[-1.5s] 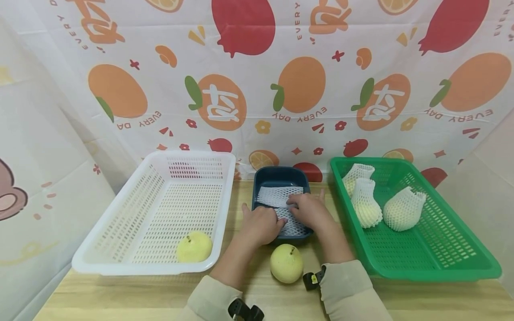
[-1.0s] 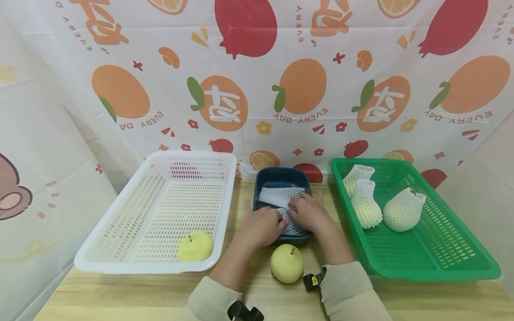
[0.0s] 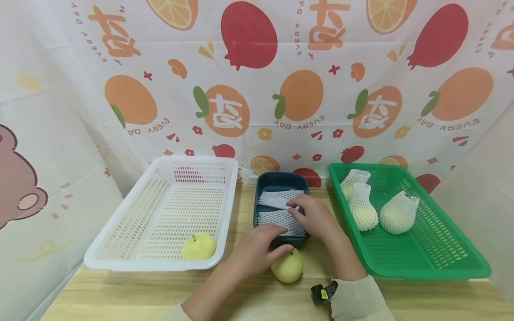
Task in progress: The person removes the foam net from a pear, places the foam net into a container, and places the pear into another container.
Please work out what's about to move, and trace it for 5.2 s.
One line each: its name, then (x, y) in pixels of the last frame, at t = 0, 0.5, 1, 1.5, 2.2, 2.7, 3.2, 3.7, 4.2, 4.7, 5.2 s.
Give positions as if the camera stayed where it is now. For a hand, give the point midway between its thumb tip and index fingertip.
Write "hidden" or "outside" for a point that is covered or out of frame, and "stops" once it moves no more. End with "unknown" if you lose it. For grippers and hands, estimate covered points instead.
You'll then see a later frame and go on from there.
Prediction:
yellow pear: (288, 265) (288, 265) (287, 265) (287, 264) (286, 257) (289, 247) (283, 234) (280, 224) (278, 219) (273, 218) (245, 214)
left hand: (277, 239) (278, 249) (274, 259) (276, 261) (281, 253) (282, 246) (274, 228) (265, 216) (260, 212) (255, 206) (243, 200)
right hand: (274, 209) (273, 235) (276, 256) (275, 257) (273, 245) (273, 237) (271, 222) (265, 222) (262, 217) (262, 214) (229, 210)

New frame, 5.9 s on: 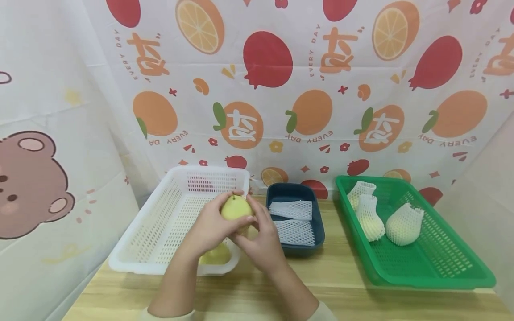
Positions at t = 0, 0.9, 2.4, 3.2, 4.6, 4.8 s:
yellow pear: (238, 215) (179, 236) (182, 252) stops
left hand: (233, 205) (177, 233) (186, 235) (272, 225) (364, 268) (364, 268)
right hand: (222, 215) (194, 250) (210, 242) (323, 198) (351, 213) (352, 215)

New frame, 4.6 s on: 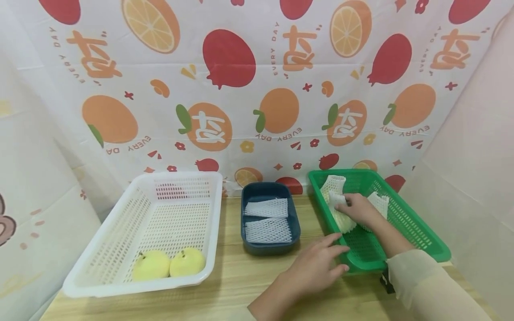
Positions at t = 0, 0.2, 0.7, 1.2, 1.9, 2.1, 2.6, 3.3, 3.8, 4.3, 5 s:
yellow pear: (344, 218) (344, 219) (346, 220) (344, 204) (308, 236) (291, 258) (276, 269) (271, 276) stops
white foam net: (342, 213) (342, 213) (344, 214) (344, 198) (309, 227) (290, 248) (276, 258) (271, 268) stops
left hand: (338, 260) (338, 260) (337, 260) (324, 239) (277, 234) (265, 234) (259, 239) (252, 262) (253, 261) (255, 257) (255, 255)
right hand: (324, 207) (325, 209) (329, 208) (339, 189) (298, 213) (279, 233) (263, 246) (254, 259) (257, 259) (253, 255) (250, 258)

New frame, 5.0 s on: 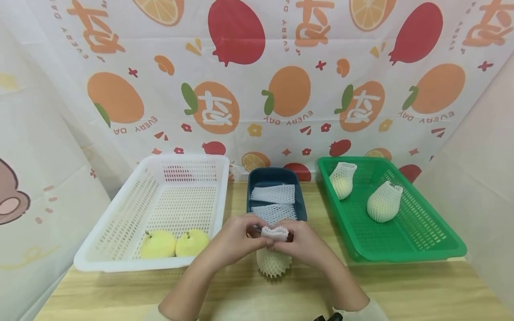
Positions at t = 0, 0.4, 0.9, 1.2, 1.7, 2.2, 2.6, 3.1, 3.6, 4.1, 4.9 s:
white foam net: (274, 251) (274, 243) (267, 241) (269, 240) (271, 234) (270, 222) (274, 219) (266, 207) (273, 193) (277, 190) (277, 191)
left hand: (259, 239) (256, 247) (255, 240) (257, 236) (258, 239) (261, 229) (264, 230) (261, 207) (249, 195) (259, 200) (265, 220)
right hand: (254, 242) (255, 241) (257, 237) (255, 237) (256, 231) (253, 236) (258, 233) (261, 228) (283, 197) (277, 198) (267, 209)

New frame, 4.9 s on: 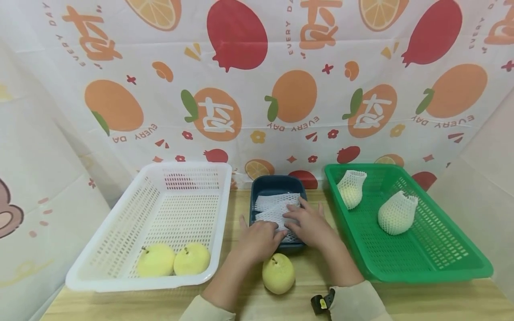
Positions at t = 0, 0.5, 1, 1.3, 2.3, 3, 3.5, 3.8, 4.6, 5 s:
yellow pear: (279, 274) (279, 274) (279, 274) (278, 276) (285, 247) (283, 237) (270, 221) stops
white foam net: (279, 214) (278, 215) (274, 248) stops
left hand: (269, 232) (269, 233) (269, 228) (266, 226) (276, 224) (280, 230) (259, 208) stops
right hand: (271, 221) (272, 225) (265, 238) (259, 269) (270, 233) (273, 223) (263, 214) (256, 217) stops

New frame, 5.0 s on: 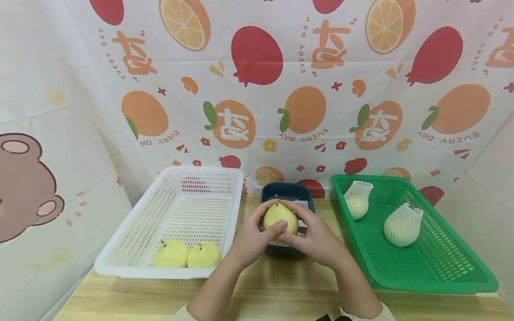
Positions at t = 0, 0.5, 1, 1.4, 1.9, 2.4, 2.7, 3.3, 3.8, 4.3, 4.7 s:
yellow pear: (280, 222) (280, 222) (277, 221) (267, 221) (208, 221) (162, 216) (165, 223) (166, 233) (163, 234) stops
left hand: (269, 211) (270, 211) (269, 210) (259, 213) (199, 213) (151, 208) (152, 216) (153, 230) (153, 229) (151, 226) (151, 224)
right hand: (264, 218) (263, 218) (263, 217) (252, 221) (208, 225) (187, 244) (181, 264) stops

